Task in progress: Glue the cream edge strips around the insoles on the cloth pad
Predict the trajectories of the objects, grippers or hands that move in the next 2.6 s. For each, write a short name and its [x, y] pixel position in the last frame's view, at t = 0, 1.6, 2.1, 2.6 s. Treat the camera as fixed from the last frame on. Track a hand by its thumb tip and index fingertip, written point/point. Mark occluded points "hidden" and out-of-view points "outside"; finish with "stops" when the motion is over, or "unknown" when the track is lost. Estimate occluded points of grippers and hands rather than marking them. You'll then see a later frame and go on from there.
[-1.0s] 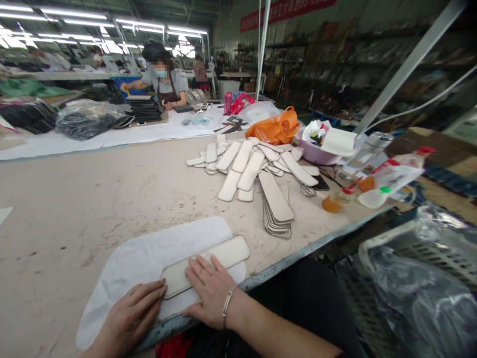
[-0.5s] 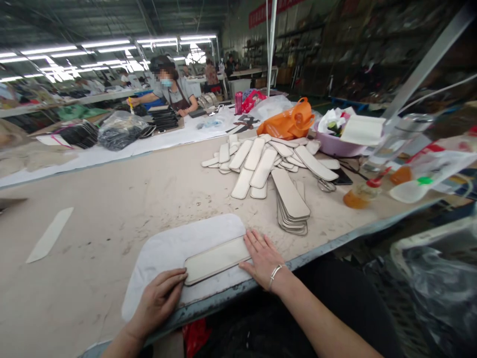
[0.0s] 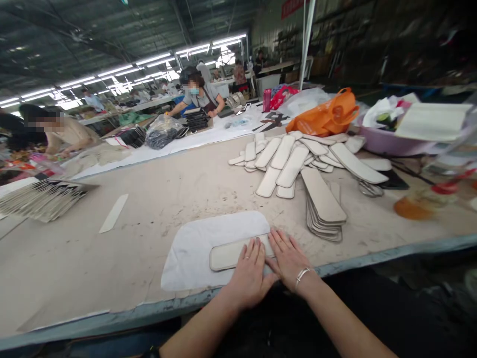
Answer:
cream-faced insole with dark edge: [242, 253] [233, 224] [278, 169] [278, 169]
left hand: [277, 279]/[267, 246] [240, 214]/[235, 213] [327, 187]/[308, 175] [312, 190]/[305, 187]
right hand: [266, 257]/[268, 235] [298, 250]/[294, 244] [285, 263]/[286, 258] [287, 263]/[287, 257]

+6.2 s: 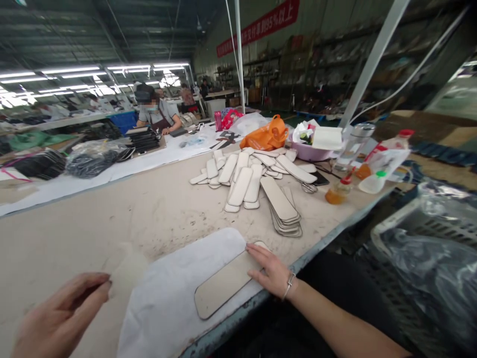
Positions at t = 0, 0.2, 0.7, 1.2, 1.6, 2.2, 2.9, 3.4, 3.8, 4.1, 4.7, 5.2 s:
beige insole with dark edge: [230, 281] [243, 285] [255, 287] [255, 287] [255, 287] [240, 275] [235, 276] stops
thin cream strip: hidden hidden [215, 303] [226, 282] [234, 275] [234, 275] [237, 275] [237, 275] [234, 277] stops
right hand: [250, 273]/[245, 249] [261, 250]/[254, 242] [258, 261]/[256, 266] [269, 251]/[269, 258] [269, 244]/[269, 249] stops

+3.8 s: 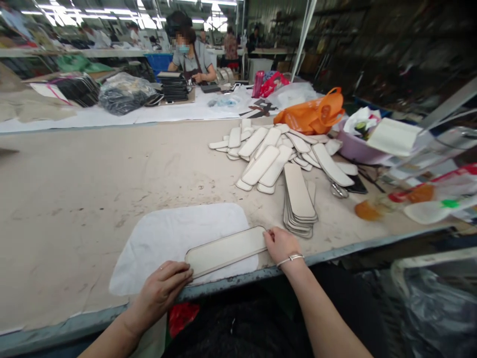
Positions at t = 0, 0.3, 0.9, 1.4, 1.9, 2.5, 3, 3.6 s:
right hand: [266, 232]/[269, 238] [266, 232]/[269, 237] [267, 232]/[268, 237] [267, 233]/[268, 237] [270, 234]/[268, 233] [257, 241]/[262, 223] [235, 267]/[244, 236] [261, 246]/[265, 227]

